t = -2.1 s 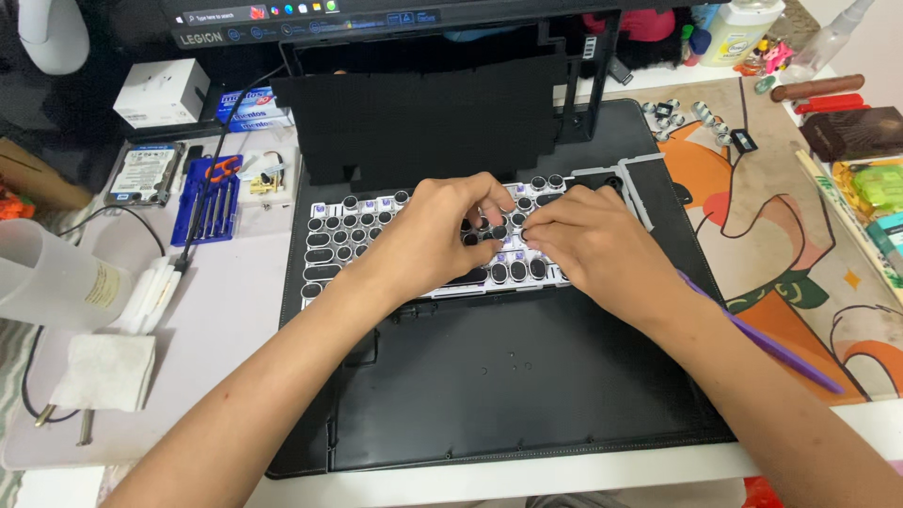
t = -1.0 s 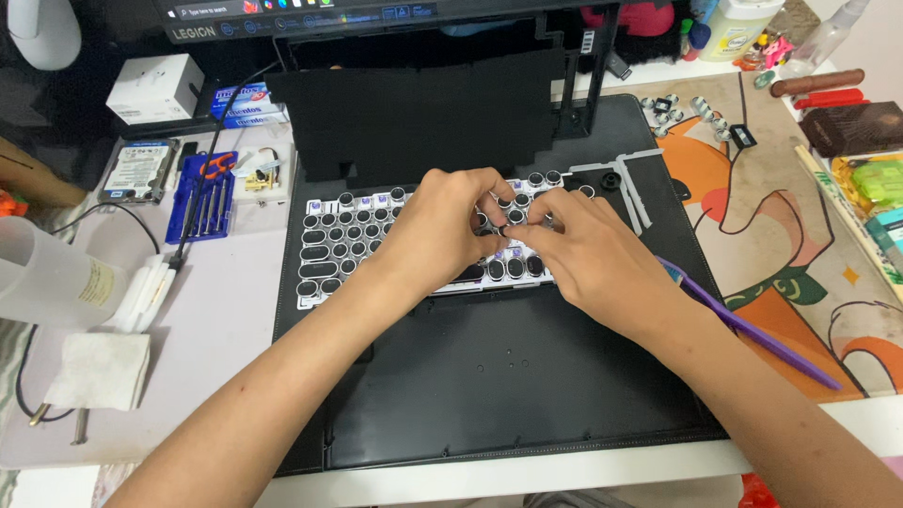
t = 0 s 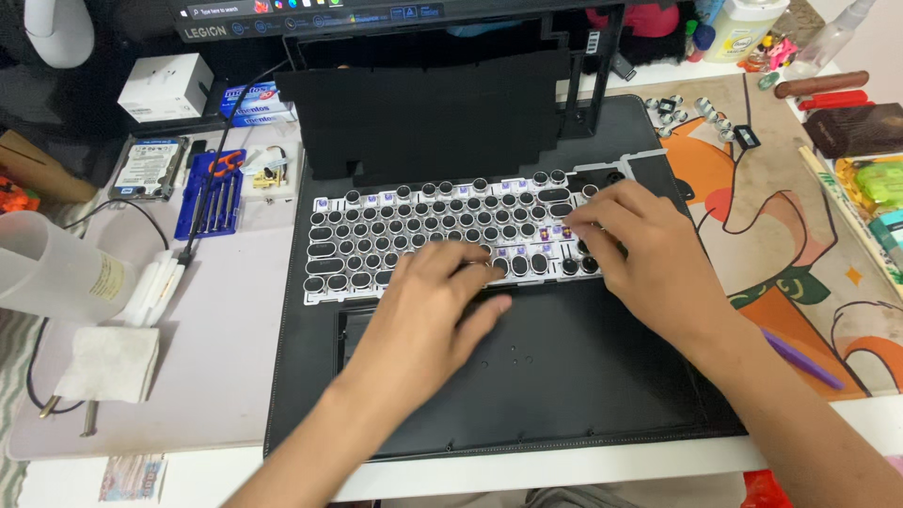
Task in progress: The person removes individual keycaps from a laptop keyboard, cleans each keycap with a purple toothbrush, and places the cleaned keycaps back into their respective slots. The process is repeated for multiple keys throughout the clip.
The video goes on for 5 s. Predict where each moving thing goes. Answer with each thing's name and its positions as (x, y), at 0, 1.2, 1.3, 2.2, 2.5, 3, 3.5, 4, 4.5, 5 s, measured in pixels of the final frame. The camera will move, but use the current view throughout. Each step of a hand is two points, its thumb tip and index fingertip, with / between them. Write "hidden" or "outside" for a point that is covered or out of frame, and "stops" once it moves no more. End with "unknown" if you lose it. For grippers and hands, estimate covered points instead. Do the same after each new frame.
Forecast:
round black keycap: (509, 231) (509, 231) (509, 231) (509, 231) (509, 231) (509, 231) (509, 231) (509, 232) (509, 232) (541, 219)
left hand: (495, 307)/(499, 281) (499, 317)/(499, 279) (500, 311)/(501, 271) (498, 312)/(495, 264) (496, 311)/(493, 266) (498, 310)/(492, 266) (485, 270)/(488, 249) (470, 270)/(473, 260) stops
right hand: (580, 229)/(569, 222) (558, 243)/(552, 229) (551, 241)/(546, 221) (531, 243)/(520, 218) (526, 244)/(517, 218) (525, 228)/(520, 205) (512, 254)/(509, 219) (522, 241)/(519, 239) (513, 244)/(521, 231) (547, 226)/(546, 216)

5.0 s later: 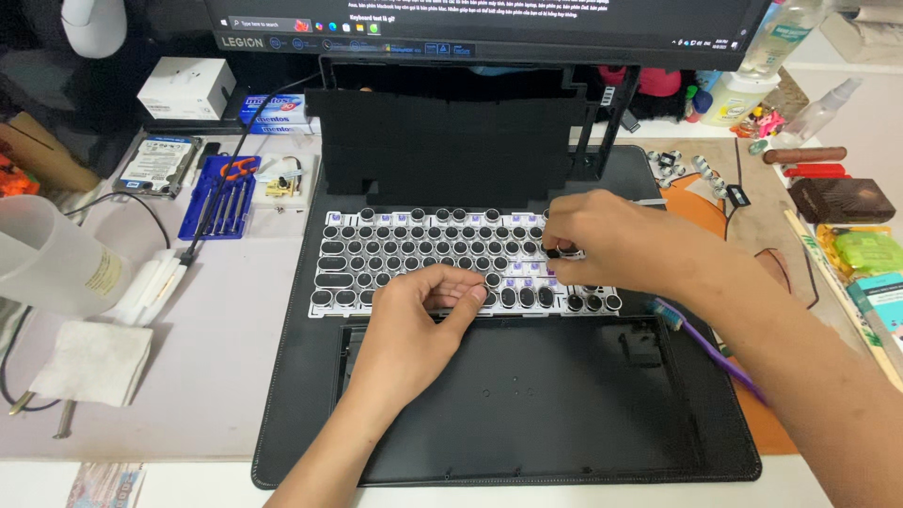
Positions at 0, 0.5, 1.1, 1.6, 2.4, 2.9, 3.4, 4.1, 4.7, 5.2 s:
black rectangular keycap: (736, 196) (736, 196) (736, 196) (736, 196) (736, 196) (736, 196) (736, 196) (728, 219) (718, 246) (631, 360)
round black keycap: hidden hidden hidden (525, 275) (506, 263) hidden hidden hidden hidden (522, 265)
round black keycap: (553, 254) hidden hidden hidden (537, 249) hidden hidden (536, 263) stops
left hand: (478, 296)/(482, 284) (485, 290)/(492, 286) (493, 278)/(489, 268) (516, 275)/(514, 260) (499, 277)/(502, 254) (502, 286)/(503, 269) (503, 284)/(516, 258) (500, 298)/(521, 260) (552, 324)/(567, 277) (656, 403)/(652, 346)
right hand: (559, 261)/(557, 251) (567, 263)/(577, 273) (569, 274)/(564, 283) (537, 283)/(529, 282) (547, 266)/(551, 243) (525, 275)/(520, 258) (522, 267)/(544, 275) (774, 207)/(746, 190) (736, 258)/(737, 253) (658, 380)/(630, 327)

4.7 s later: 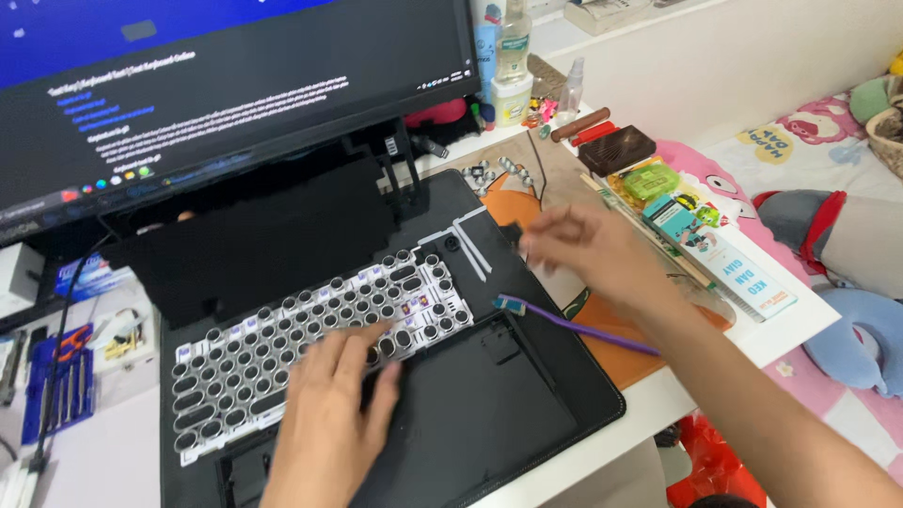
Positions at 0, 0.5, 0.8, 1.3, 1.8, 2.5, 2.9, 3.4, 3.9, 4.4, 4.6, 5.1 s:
purple toothbrush: (578, 329) (578, 329) (544, 326) (545, 310) (456, 437) (452, 451) (449, 442) (452, 423) (449, 421) (459, 418) (453, 415) (455, 405)
black rectangular keycap: (514, 237) (449, 378) (375, 405) (396, 417) (404, 430) (406, 439) (389, 438) (400, 436) (393, 447) (400, 444) (404, 441) (396, 437)
left hand: (394, 370)/(392, 323) (461, 412)/(440, 365) (381, 425)/(374, 396) (408, 450)/(404, 386) (420, 474)/(415, 407) (426, 470)/(414, 417) (423, 466)/(407, 426) (426, 466)/(407, 413) (418, 473)/(401, 427) (425, 464)/(414, 422) (425, 458)/(421, 416) (419, 468)/(407, 404)
right hand: (523, 244)/(527, 238) (475, 384)/(451, 344) (557, 324)/(553, 302) (557, 328)/(559, 319) (483, 432)/(482, 429) (481, 442)/(477, 437) (477, 432)/(475, 432) (479, 416)/(478, 415) (479, 407)/(478, 412) (489, 416)/(487, 409) (483, 411)/(480, 408) (484, 404)/(483, 401)

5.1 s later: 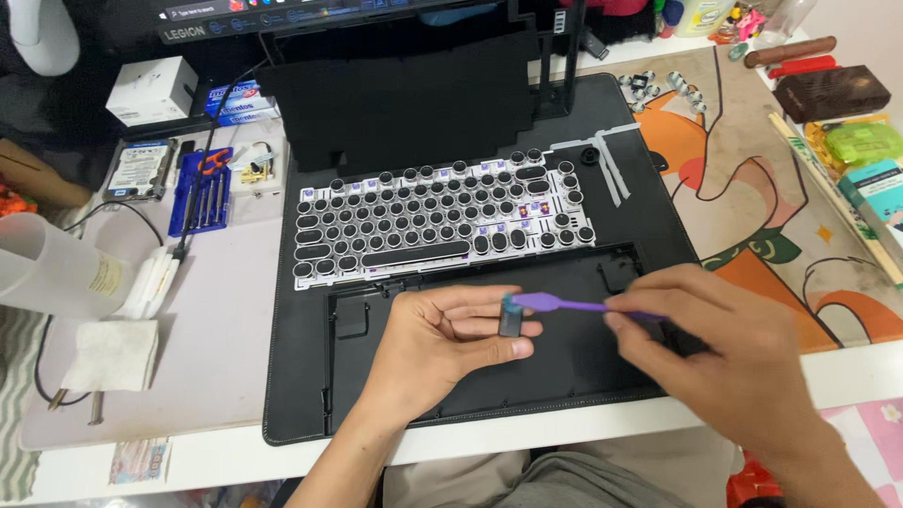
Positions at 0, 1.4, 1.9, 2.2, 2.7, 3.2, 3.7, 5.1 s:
purple toothbrush: (586, 306) (561, 324) (570, 319) (556, 342) (572, 315) (553, 328) (650, 262) (738, 238)
black rectangular keycap: (511, 319) (504, 312) (506, 334) (493, 321) (498, 328) (493, 302) (497, 294) hidden
left hand: (526, 354)/(526, 293) (527, 350)/(506, 316) (527, 360)/(496, 330) (521, 350)/(487, 324) (532, 361)/(502, 313) (523, 338)/(504, 294) (484, 297)/(502, 266) (507, 232)/(504, 237)
right hand: (613, 316)/(614, 312) (590, 333)/(589, 326) (602, 324)/(608, 321) (587, 349)/(586, 342) (606, 323)/(610, 323) (583, 339)/(584, 329) (664, 276)/(662, 259) (750, 247)/(753, 242)

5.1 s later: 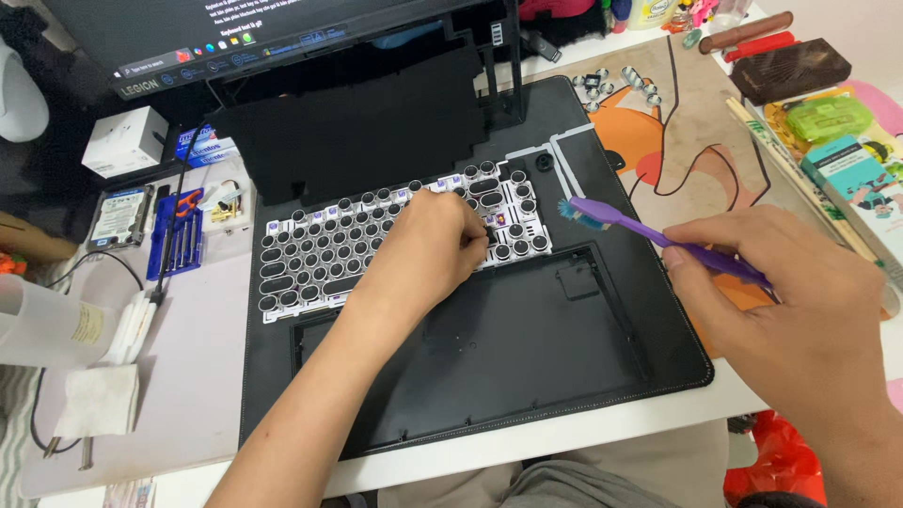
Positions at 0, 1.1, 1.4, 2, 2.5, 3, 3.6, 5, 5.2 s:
purple toothbrush: (663, 240) (672, 228) (650, 139) (621, 76) (622, 65) (580, 280) (508, 313) (502, 305) (502, 325)
oblong chrome-rimmed keycap: hidden hidden hidden hidden hidden (488, 317) (445, 332) (443, 319) (447, 312)
left hand: (454, 249)/(445, 257) (436, 293)/(434, 299) (431, 312)/(427, 315) (396, 321)/(395, 313) (406, 315)/(415, 296) (480, 372)/(456, 288) (459, 370)/(453, 309) (451, 340)/(449, 299) (454, 343)/(450, 296)
right hand: (676, 248)/(677, 243) (667, 248)/(680, 223) (645, 151)/(648, 145) (634, 86)/(621, 86) (603, 90)/(604, 85) (523, 303)/(533, 301) (521, 324)/(513, 294) (508, 317)/(509, 298) (505, 334)/(508, 308)

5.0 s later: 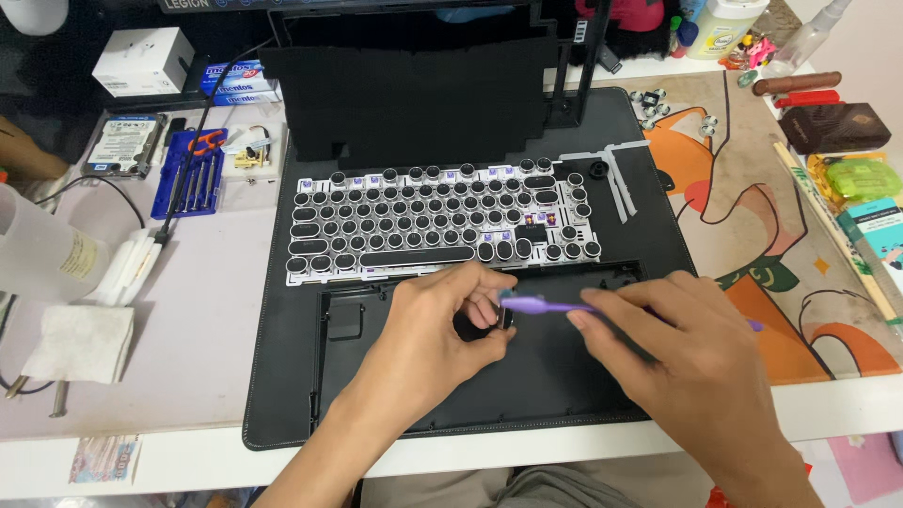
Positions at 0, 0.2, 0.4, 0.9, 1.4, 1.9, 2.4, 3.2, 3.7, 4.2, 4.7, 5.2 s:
purple toothbrush: (576, 306) (573, 327) (579, 303) (586, 303) (574, 322) (590, 301) (578, 326) (591, 294) (605, 288) (601, 291) (582, 302) (594, 365)
oblong chrome-rimmed keycap: (504, 310) (511, 304) (517, 308) (520, 303) (540, 296) (530, 313) (525, 299) (509, 277) (515, 288) (520, 288) (526, 287) (538, 298)
left hand: (508, 333)/(515, 291) (511, 337)/(518, 288) (532, 344)/(530, 288) (537, 353)/(529, 280) (543, 342)/(550, 296) (534, 356)/(546, 290) (527, 338)/(540, 273) (516, 307)/(519, 247) (517, 303)/(506, 222) (523, 307)/(527, 285) (526, 295)/(529, 276) (533, 311)/(543, 291)
right hand: (579, 319)/(586, 300) (574, 336)/(582, 310) (596, 314)/(600, 303) (599, 315)/(596, 299) (593, 332)/(588, 314) (615, 310)/(613, 301) (597, 334)/(593, 315) (612, 302)/(615, 288) (629, 292)/(621, 284) (625, 291)/(619, 288) (594, 315)/(593, 308) (581, 338)/(593, 315)

